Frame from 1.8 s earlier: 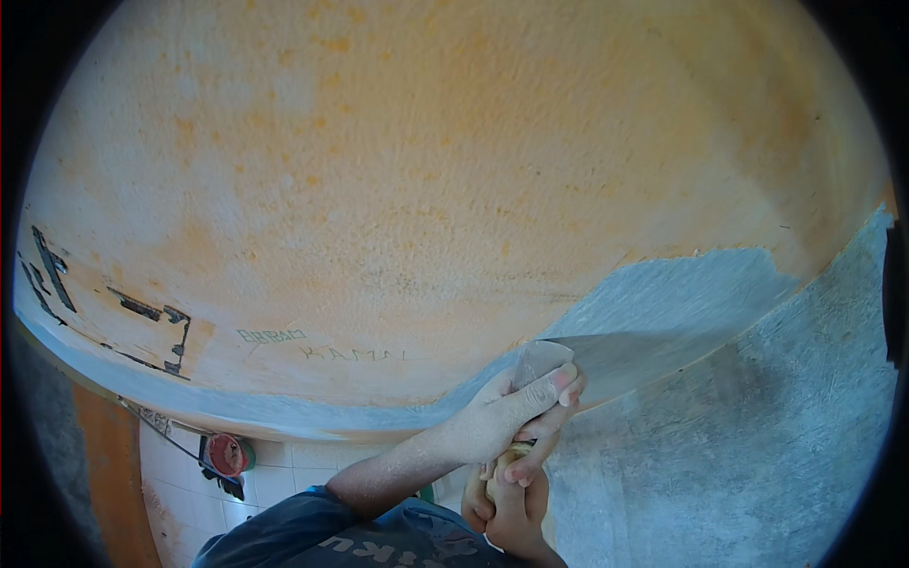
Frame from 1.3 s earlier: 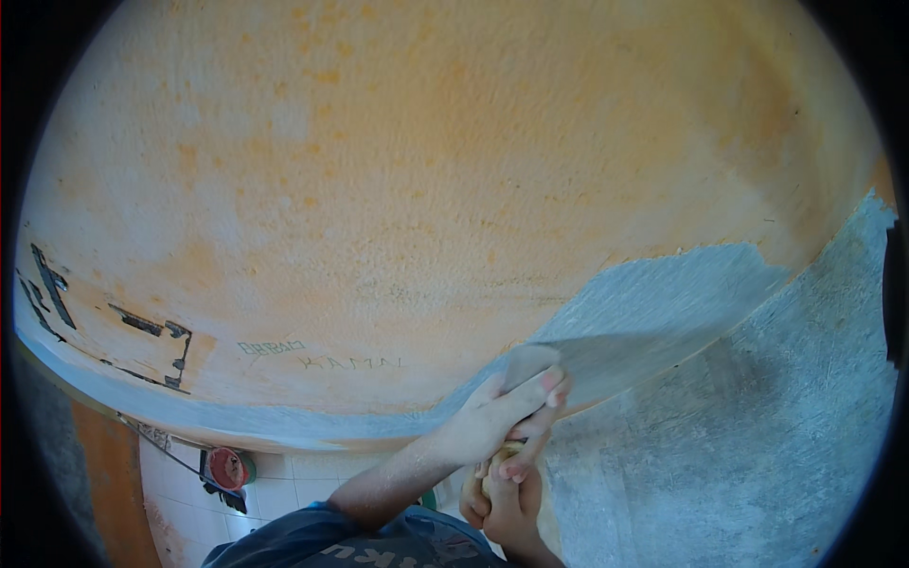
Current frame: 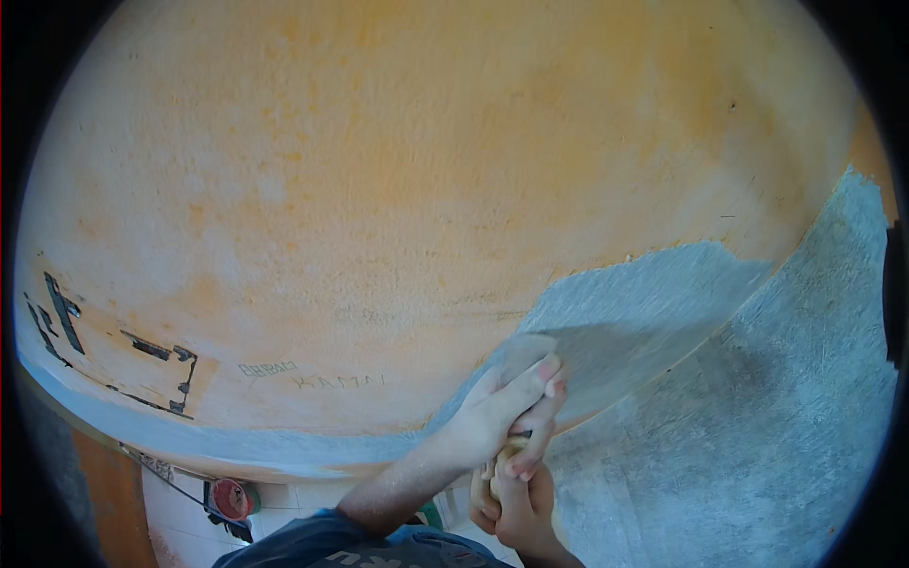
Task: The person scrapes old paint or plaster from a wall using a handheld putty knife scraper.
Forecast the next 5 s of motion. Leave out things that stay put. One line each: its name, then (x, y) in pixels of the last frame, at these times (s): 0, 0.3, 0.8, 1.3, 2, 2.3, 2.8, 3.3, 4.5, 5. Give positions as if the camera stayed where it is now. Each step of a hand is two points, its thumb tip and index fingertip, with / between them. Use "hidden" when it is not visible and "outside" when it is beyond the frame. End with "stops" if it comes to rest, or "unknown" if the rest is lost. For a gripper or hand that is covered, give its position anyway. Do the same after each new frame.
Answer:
metal putty knife with yellowish handle: (517, 416) (520, 419) (532, 402) (529, 412) (532, 410) (533, 410) (546, 396) (551, 395) (543, 401) (550, 390)
left hand: (548, 358)/(555, 393) (552, 356)/(556, 391) (559, 334)/(571, 373) (555, 347)/(565, 390) (566, 338)/(572, 380) (568, 341)/(572, 384) (578, 322)/(586, 370) (579, 317)/(585, 368) (563, 316)/(581, 350) (581, 301)/(592, 343)
right hand: (503, 458)/(484, 474) (505, 461)/(486, 472) (513, 455)/(496, 462) (499, 464)/(485, 483) (517, 461)/(489, 475) (511, 466)/(486, 468) (537, 451)/(505, 463) (545, 450)/(513, 459) (535, 454)/(508, 474) (545, 440)/(510, 452)

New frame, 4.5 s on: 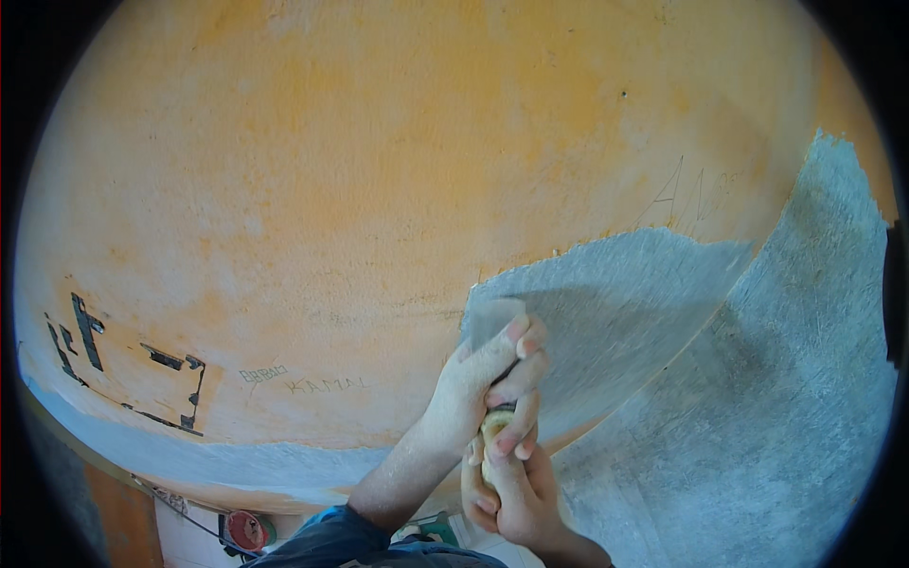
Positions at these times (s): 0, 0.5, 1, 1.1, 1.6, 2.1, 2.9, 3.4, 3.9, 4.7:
metal putty knife with yellowish handle: (498, 390) (502, 380) (444, 470) (437, 479) (428, 473) stops
left hand: (508, 314)/(528, 342) (518, 297)/(535, 334) (453, 431)/(464, 442) (440, 441)/(451, 452) (424, 441)/(434, 452) (426, 441)/(433, 457) (426, 437)/(431, 456) stops
right hand: (497, 441)/(476, 463) (505, 427)/(476, 442) (444, 489)/(429, 496) (434, 490)/(421, 498) (426, 484)/(413, 484) (430, 486)/(420, 478) stops

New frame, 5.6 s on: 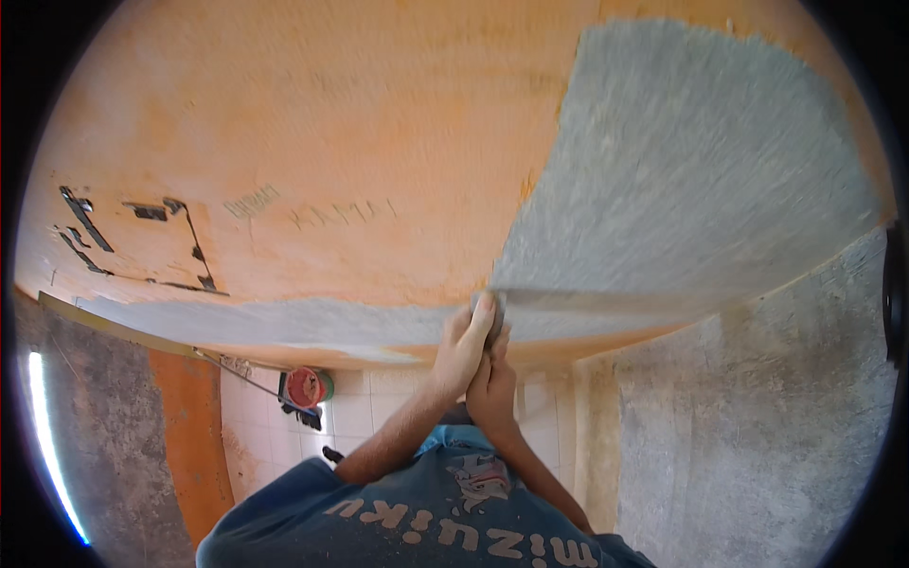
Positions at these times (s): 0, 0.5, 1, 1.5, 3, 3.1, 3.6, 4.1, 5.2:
left hand: (491, 293)/(494, 325) (496, 314)/(516, 339) (505, 311)/(500, 342) (510, 311)/(497, 345) (507, 297)/(500, 331) stops
right hand: (481, 352)/(476, 335) (494, 361)/(482, 374) (476, 358)/(470, 371) (478, 357)/(475, 372) (481, 349)/(466, 355) (482, 354)/(467, 359) (481, 353)/(471, 359) (484, 348)/(467, 354) (482, 358)/(467, 372)

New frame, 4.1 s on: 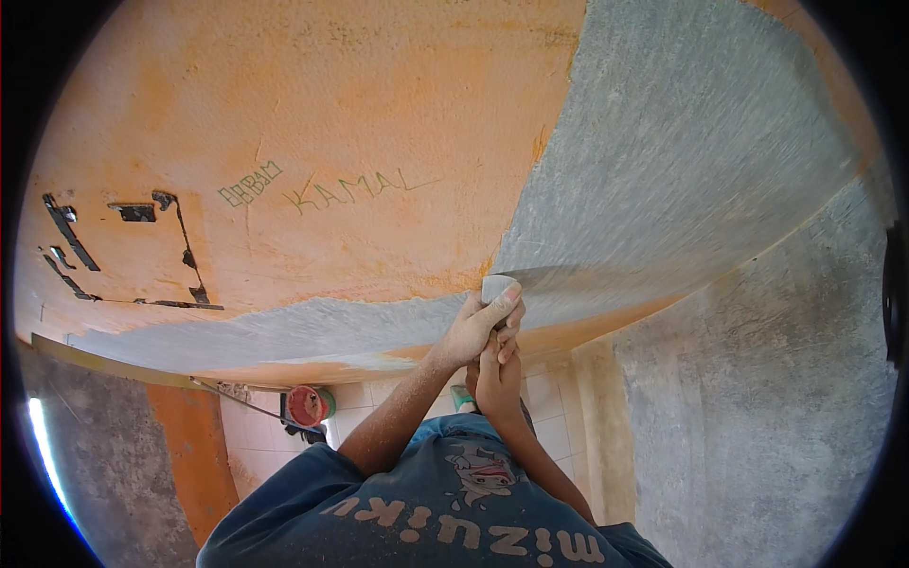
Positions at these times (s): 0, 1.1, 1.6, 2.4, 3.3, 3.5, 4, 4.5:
left hand: (512, 284)/(507, 316) (517, 284)/(510, 319) (511, 286)/(507, 315) (516, 263)/(510, 306) (516, 275)/(520, 309) (521, 308)/(521, 303) (501, 289)/(537, 302) (508, 284)/(528, 311)
right hand: (493, 337)/(475, 345) (492, 348)/(478, 364) (488, 348)/(475, 352) (488, 331)/(476, 350) (507, 336)/(486, 348) (522, 343)/(493, 342) (502, 340)/(487, 350) (498, 345)/(489, 344)

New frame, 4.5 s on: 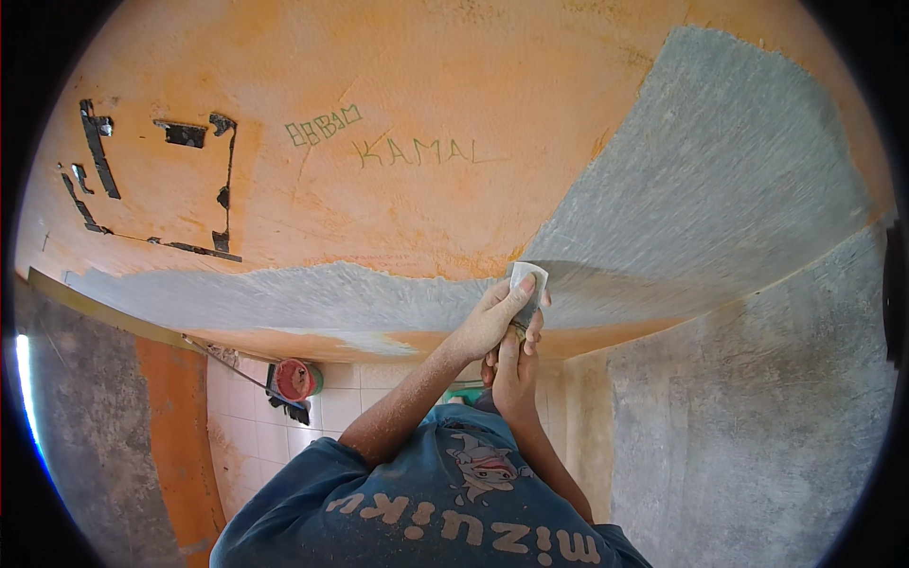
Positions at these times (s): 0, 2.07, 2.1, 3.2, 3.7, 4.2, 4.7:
metal putty knife with yellowish handle: (518, 322) (516, 324) (515, 322) (520, 318) (524, 316) (532, 305) (535, 306)
left hand: (529, 277)/(544, 306) (535, 272)/(533, 310) (536, 270)/(534, 309) (541, 263)/(541, 305) (543, 260)/(543, 303) (553, 249)/(551, 295) (554, 241)/(555, 289)
right hand: (508, 336)/(499, 334) (511, 335)/(495, 354) stops

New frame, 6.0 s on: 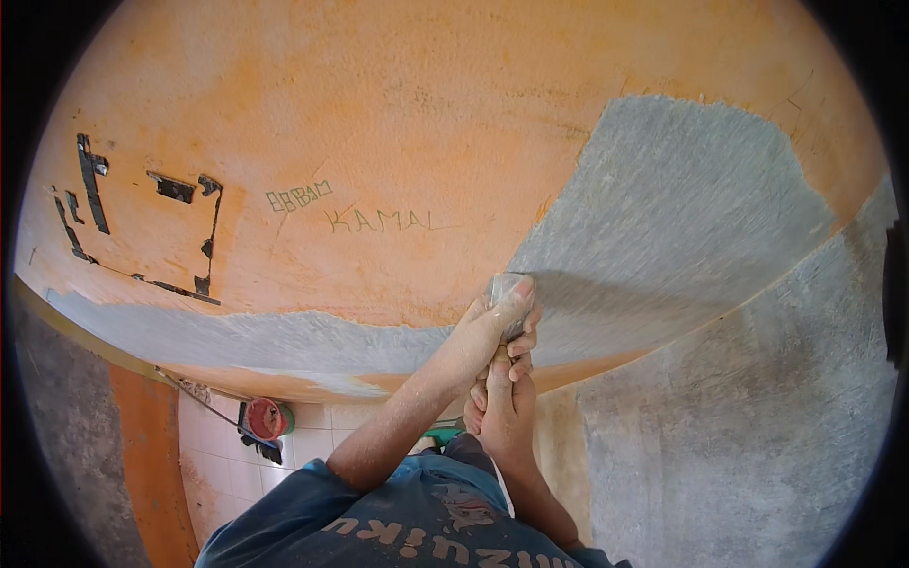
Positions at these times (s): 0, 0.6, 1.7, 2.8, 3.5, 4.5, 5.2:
left hand: (526, 283)/(526, 315) (535, 284)/(531, 326) (526, 261)/(538, 318) (524, 286)/(533, 325) (540, 282)/(544, 319) (548, 262)/(546, 311) (552, 266)/(548, 312)
right hand: (499, 359)/(483, 372) (507, 357)/(489, 372) (528, 374)/(491, 393) (494, 363)/(476, 379) (507, 363)/(489, 383) (502, 370)/(490, 380) (509, 381)/(492, 393)

